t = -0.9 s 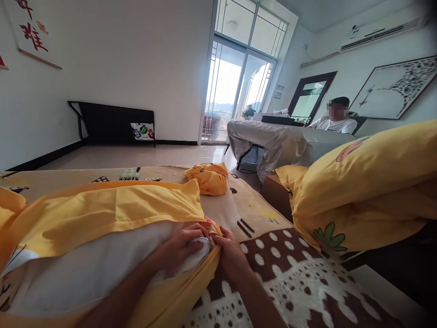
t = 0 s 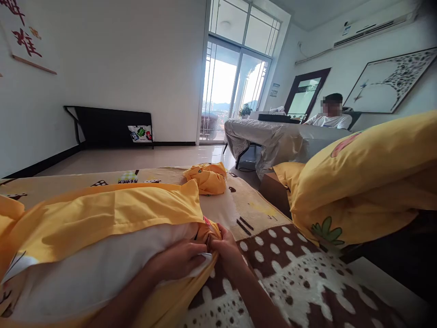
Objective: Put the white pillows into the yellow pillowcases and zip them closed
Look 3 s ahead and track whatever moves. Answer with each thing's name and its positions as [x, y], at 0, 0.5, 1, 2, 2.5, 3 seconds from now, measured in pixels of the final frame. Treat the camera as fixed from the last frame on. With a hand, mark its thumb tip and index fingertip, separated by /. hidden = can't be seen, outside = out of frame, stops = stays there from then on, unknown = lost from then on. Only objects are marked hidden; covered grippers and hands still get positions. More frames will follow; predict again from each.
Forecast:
left hand: [205, 259]/[207, 266] [208, 257]/[208, 264] [203, 248]/[214, 244] [189, 221]/[192, 229] [203, 235]/[201, 242] unknown
right hand: [209, 244]/[205, 228] [214, 237]/[212, 236] [211, 233]/[208, 234] [210, 234]/[208, 233] [212, 244]/[208, 239] [202, 239]/[199, 230]

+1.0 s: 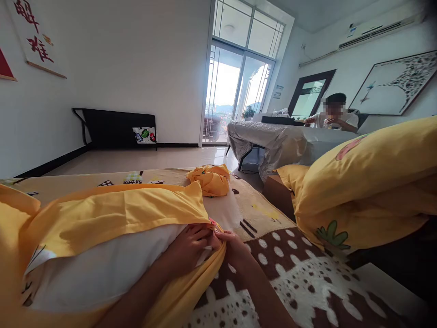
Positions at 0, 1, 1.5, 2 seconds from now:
left hand: [207, 248]/[218, 245] [194, 222]/[196, 229] [207, 235]/[206, 242] unknown
right hand: [215, 234]/[212, 235] [214, 235]/[212, 234] [216, 245]/[212, 240] [206, 240]/[203, 230]

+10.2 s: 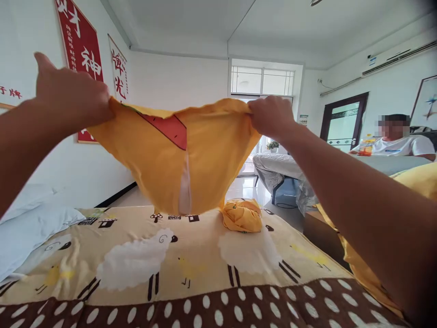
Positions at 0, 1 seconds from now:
yellow pillowcase: [174, 159] [194, 209]
white pillow: [185, 191] [179, 248]
left hand: [105, 108]/[95, 109] [132, 139]/[133, 139]
right hand: [254, 117]/[252, 118] [201, 172]/[199, 157]

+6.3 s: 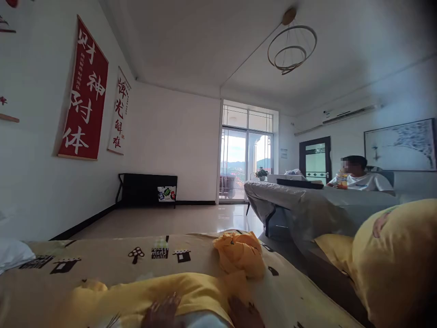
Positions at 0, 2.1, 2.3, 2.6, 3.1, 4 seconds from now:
yellow pillowcase: [164, 296] [171, 305] [171, 318] [168, 317] outside outside
white pillow: [195, 321] [192, 318] [193, 322] [191, 321] [185, 318] [168, 312]
left hand: [184, 322]/[185, 299] [179, 315]/[181, 298] [179, 315]/[181, 298] [178, 316]/[181, 299] [177, 311]/[179, 299] outside/[108, 316]
right hand: [226, 307]/[224, 299] outside/[253, 323] unknown

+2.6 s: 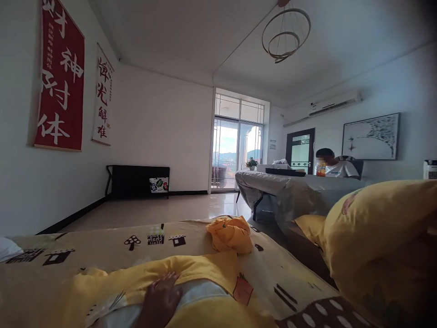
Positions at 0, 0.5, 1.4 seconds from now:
yellow pillowcase: [167, 292] [179, 315] [163, 313]
white pillow: [188, 293] [183, 291] [167, 288]
left hand: [177, 290]/[178, 276] [175, 286]/[177, 276] [99, 317]/[110, 295]

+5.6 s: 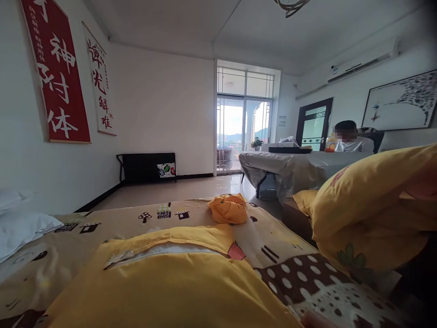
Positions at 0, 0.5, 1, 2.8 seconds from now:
yellow pillowcase: [167, 282] [167, 282] [177, 276] [169, 255]
white pillow: [167, 251] [167, 251] [177, 254] [158, 273]

